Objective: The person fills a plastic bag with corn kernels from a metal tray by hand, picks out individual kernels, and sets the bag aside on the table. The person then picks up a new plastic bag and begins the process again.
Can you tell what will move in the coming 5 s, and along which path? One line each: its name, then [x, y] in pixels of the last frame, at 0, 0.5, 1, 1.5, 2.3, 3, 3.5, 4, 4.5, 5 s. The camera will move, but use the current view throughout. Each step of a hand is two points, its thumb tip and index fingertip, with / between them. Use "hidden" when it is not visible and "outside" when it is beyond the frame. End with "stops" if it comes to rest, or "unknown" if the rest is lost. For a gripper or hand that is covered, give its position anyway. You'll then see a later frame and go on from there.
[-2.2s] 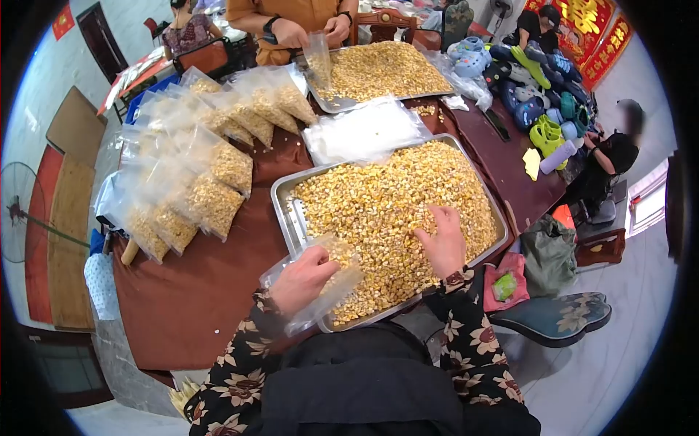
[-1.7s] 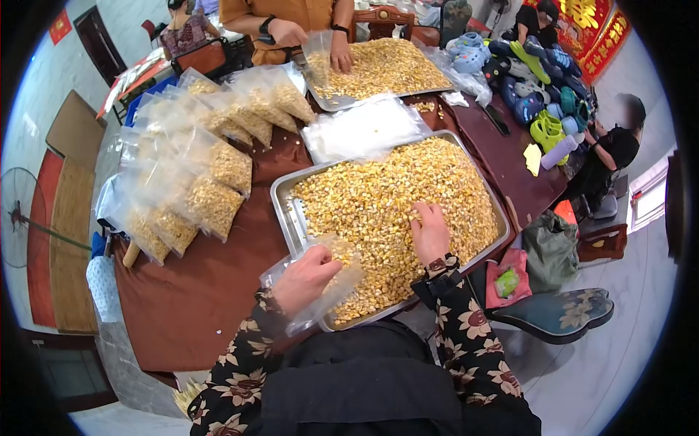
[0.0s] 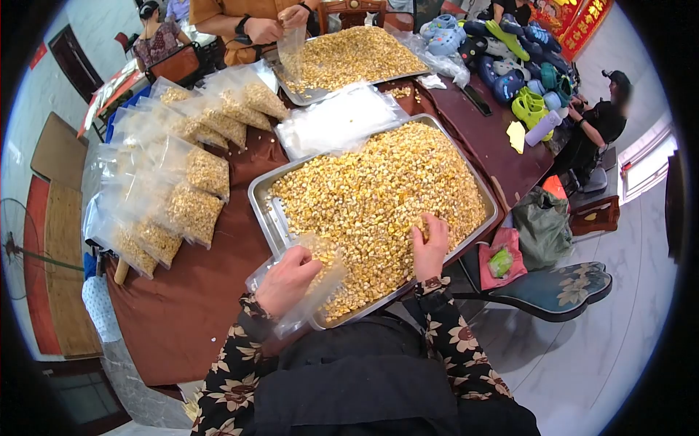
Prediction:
left hand: [310, 275]/[316, 270] [317, 276]/[320, 271] [310, 276]/[315, 272] [311, 274]/[315, 272] [313, 277]/[318, 273] [312, 278]/[318, 272] [312, 279]/[317, 273] [311, 281]/[315, 275] [294, 280]/[299, 275] [311, 277]/[315, 272]
right hand: [416, 230]/[427, 215] [333, 247]/[331, 244] [376, 247]/[374, 232] [436, 266]/[443, 254] [347, 246]/[348, 240] [404, 241]/[419, 212] [388, 225]/[388, 218] [327, 255]/[321, 252] [396, 230]/[398, 216] [391, 226]/[394, 212]

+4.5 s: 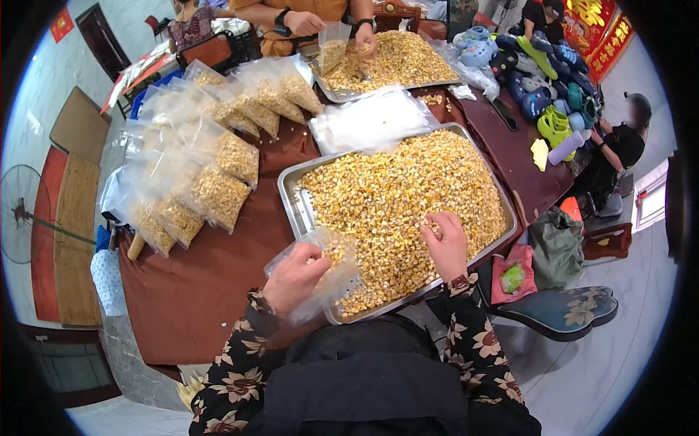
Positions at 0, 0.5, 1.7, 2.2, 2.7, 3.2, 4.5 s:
clear plastic bag with corn kernels: [315, 272] [322, 274] [307, 272] [315, 274] [323, 277] [310, 283] [304, 288]
left hand: [321, 270]/[326, 266] [338, 269]/[342, 265] [330, 271]/[334, 267] [334, 272]/[340, 265] [337, 276]/[343, 269] [329, 277]/[332, 271] [324, 283]/[328, 277]
right hand: [423, 232]/[427, 218] [418, 227]/[422, 215] [405, 211]/[404, 197] [353, 242]/[351, 244] [343, 211]/[339, 208] [338, 203]/[335, 193] [345, 233]/[338, 237]

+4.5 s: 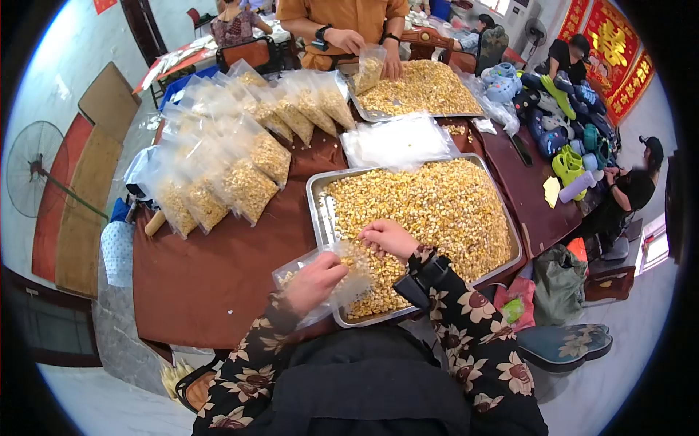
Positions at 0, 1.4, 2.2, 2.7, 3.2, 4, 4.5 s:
right hand: [364, 238]/[357, 241] [353, 260]/[344, 253] [375, 285]/[370, 280] [369, 256]/[366, 258] [370, 258]/[369, 257] [389, 276]/[386, 274] [352, 259]/[348, 259]

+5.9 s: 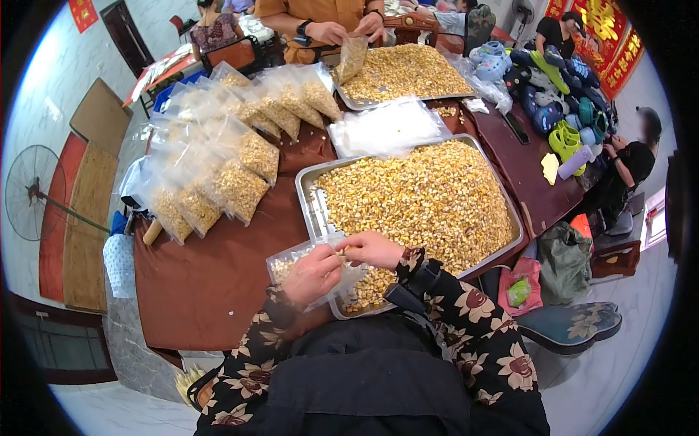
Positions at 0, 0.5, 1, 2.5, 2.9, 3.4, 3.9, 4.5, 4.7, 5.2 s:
left hand: [338, 270]/[337, 268] [335, 268]/[334, 265] [335, 268]/[334, 266] [329, 259]/[328, 258] [338, 261]/[337, 258] stops
right hand: [347, 253]/[341, 250] [371, 263]/[367, 260] [371, 292]/[368, 292] [417, 225]/[419, 204] [409, 223]/[408, 215] [351, 239]/[347, 233] [402, 244]/[401, 233] [357, 236]/[353, 234] [350, 244]/[341, 240] [365, 279]/[356, 271]

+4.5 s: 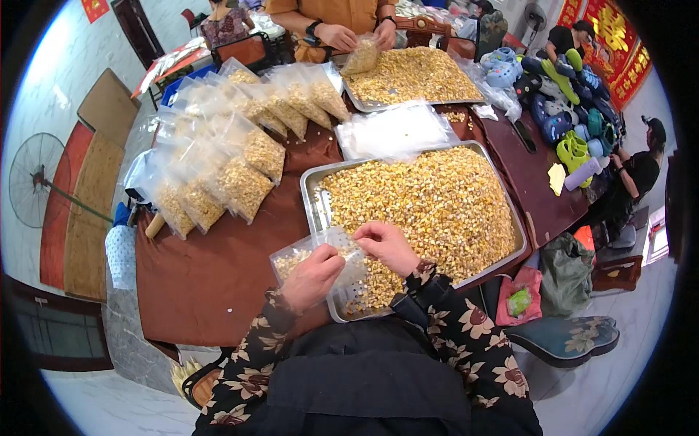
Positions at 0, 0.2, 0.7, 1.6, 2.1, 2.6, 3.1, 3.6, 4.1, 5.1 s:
clear plastic bag with corn kernels: [317, 264] [316, 266] [313, 265] [315, 276] [301, 281] [284, 278] [282, 277] [300, 281] [305, 281] [305, 274]
left hand: [338, 270]/[341, 265] [339, 270]/[341, 265] [337, 269]/[337, 264] [344, 281]/[344, 275] [335, 287]/[335, 280] [323, 287]/[319, 282] [322, 292]/[318, 288] [337, 286]/[336, 281] [339, 285]/[340, 280] [329, 280]/[330, 277]
right hand: [359, 241]/[355, 239] [352, 249]/[342, 244] [365, 284]/[356, 275] [358, 258]/[356, 258] [348, 256]/[339, 255] [323, 197]/[315, 190] [360, 262]/[349, 252] [392, 237]/[390, 236] [344, 255]/[335, 254] [358, 281]/[349, 273]

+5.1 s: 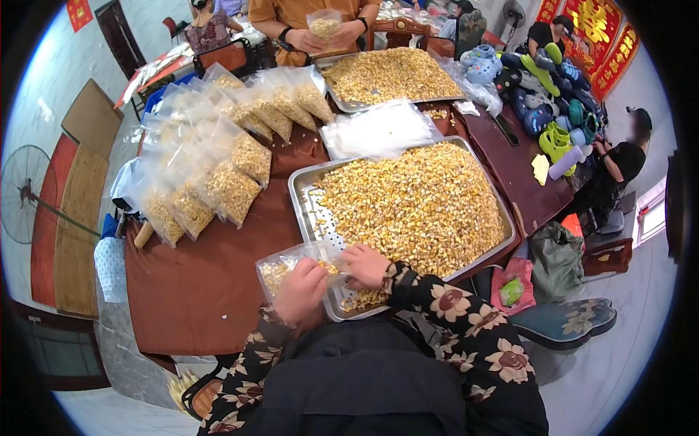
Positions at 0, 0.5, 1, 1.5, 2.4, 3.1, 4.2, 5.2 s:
clear plastic bag with corn kernels: [300, 272] [303, 270] [298, 271] [306, 267] [292, 273] [283, 269] [305, 265] [304, 265]
left hand: [325, 277]/[325, 274] [333, 276]/[332, 274] [331, 275]/[332, 271] [333, 276]/[333, 273] [330, 277]/[330, 271] [305, 277]/[305, 274] [334, 273]/[336, 270] [335, 274]/[335, 270]
right hand: [352, 278]/[342, 270] [360, 247]/[356, 243] [339, 247]/[333, 247] [379, 265]/[374, 259] [337, 259]/[328, 252] [393, 233]/[391, 224] [349, 253]/[345, 244] [408, 203]/[408, 200]

